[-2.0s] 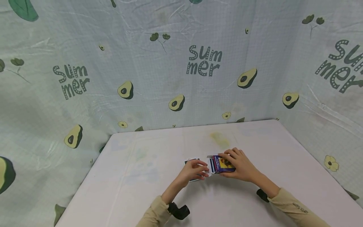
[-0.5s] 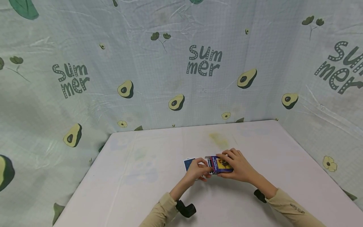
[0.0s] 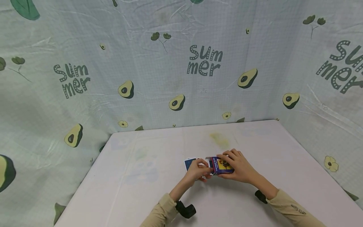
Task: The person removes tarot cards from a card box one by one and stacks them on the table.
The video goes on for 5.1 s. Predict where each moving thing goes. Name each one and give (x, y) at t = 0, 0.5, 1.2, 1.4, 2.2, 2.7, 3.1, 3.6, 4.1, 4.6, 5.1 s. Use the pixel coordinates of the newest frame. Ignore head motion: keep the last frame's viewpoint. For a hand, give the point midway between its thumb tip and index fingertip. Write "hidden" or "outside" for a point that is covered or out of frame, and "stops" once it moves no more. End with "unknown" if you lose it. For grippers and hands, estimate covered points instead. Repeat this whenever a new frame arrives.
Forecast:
blue-backed tarot card: (212, 166) (211, 167) (209, 168) (209, 168) (208, 166) (207, 166) (205, 165) (202, 164) (200, 161) (196, 161) (192, 162)
left hand: (208, 168) (207, 169) (204, 170) (203, 169) (198, 168) (195, 166) (193, 165) (189, 160) (186, 154) (184, 152) (181, 151)

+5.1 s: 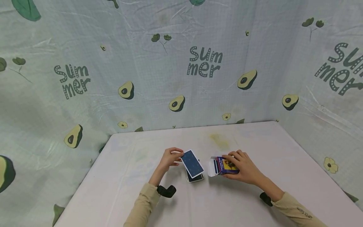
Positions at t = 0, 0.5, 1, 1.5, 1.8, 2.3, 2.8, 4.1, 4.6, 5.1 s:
blue-backed tarot card: (192, 163) (188, 168) (190, 169) (191, 168) (191, 168) (190, 171) stops
left hand: (181, 152) (183, 154) (183, 157) (184, 157) (184, 156) (183, 157) (181, 157) (185, 162) (193, 166) (201, 167)

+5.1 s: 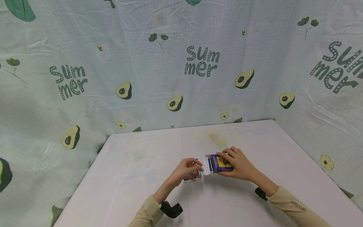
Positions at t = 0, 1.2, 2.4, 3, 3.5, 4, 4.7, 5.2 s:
blue-backed tarot card: hidden hidden (208, 168) (208, 168) (206, 168) (204, 168) (198, 166) (196, 166)
left hand: (199, 166) (207, 168) (204, 170) (201, 170) (198, 169) (193, 167) (184, 162) (181, 160)

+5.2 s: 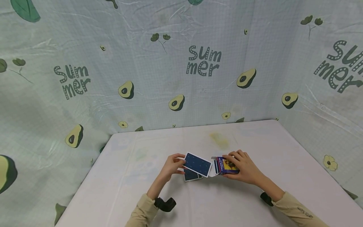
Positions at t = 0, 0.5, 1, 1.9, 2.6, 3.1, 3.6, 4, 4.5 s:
blue-backed tarot card: (197, 165) (193, 163) (191, 163) (190, 167) stops

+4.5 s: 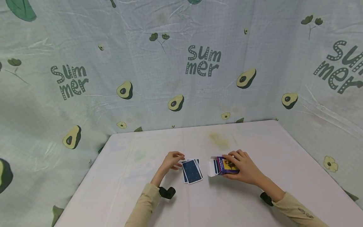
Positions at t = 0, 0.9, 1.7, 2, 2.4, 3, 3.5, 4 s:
left hand: (181, 156) (191, 163) (204, 168) (206, 167) stops

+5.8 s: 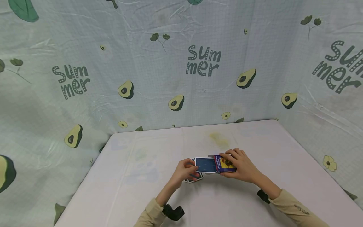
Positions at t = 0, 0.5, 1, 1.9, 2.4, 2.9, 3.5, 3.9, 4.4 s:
blue-backed tarot card: (206, 165) (205, 165) (203, 163) (200, 163) (195, 165) (192, 163) (194, 166) stops
left hand: (195, 167) (192, 166) (189, 163) (185, 159) (182, 157) (180, 154) (183, 155) stops

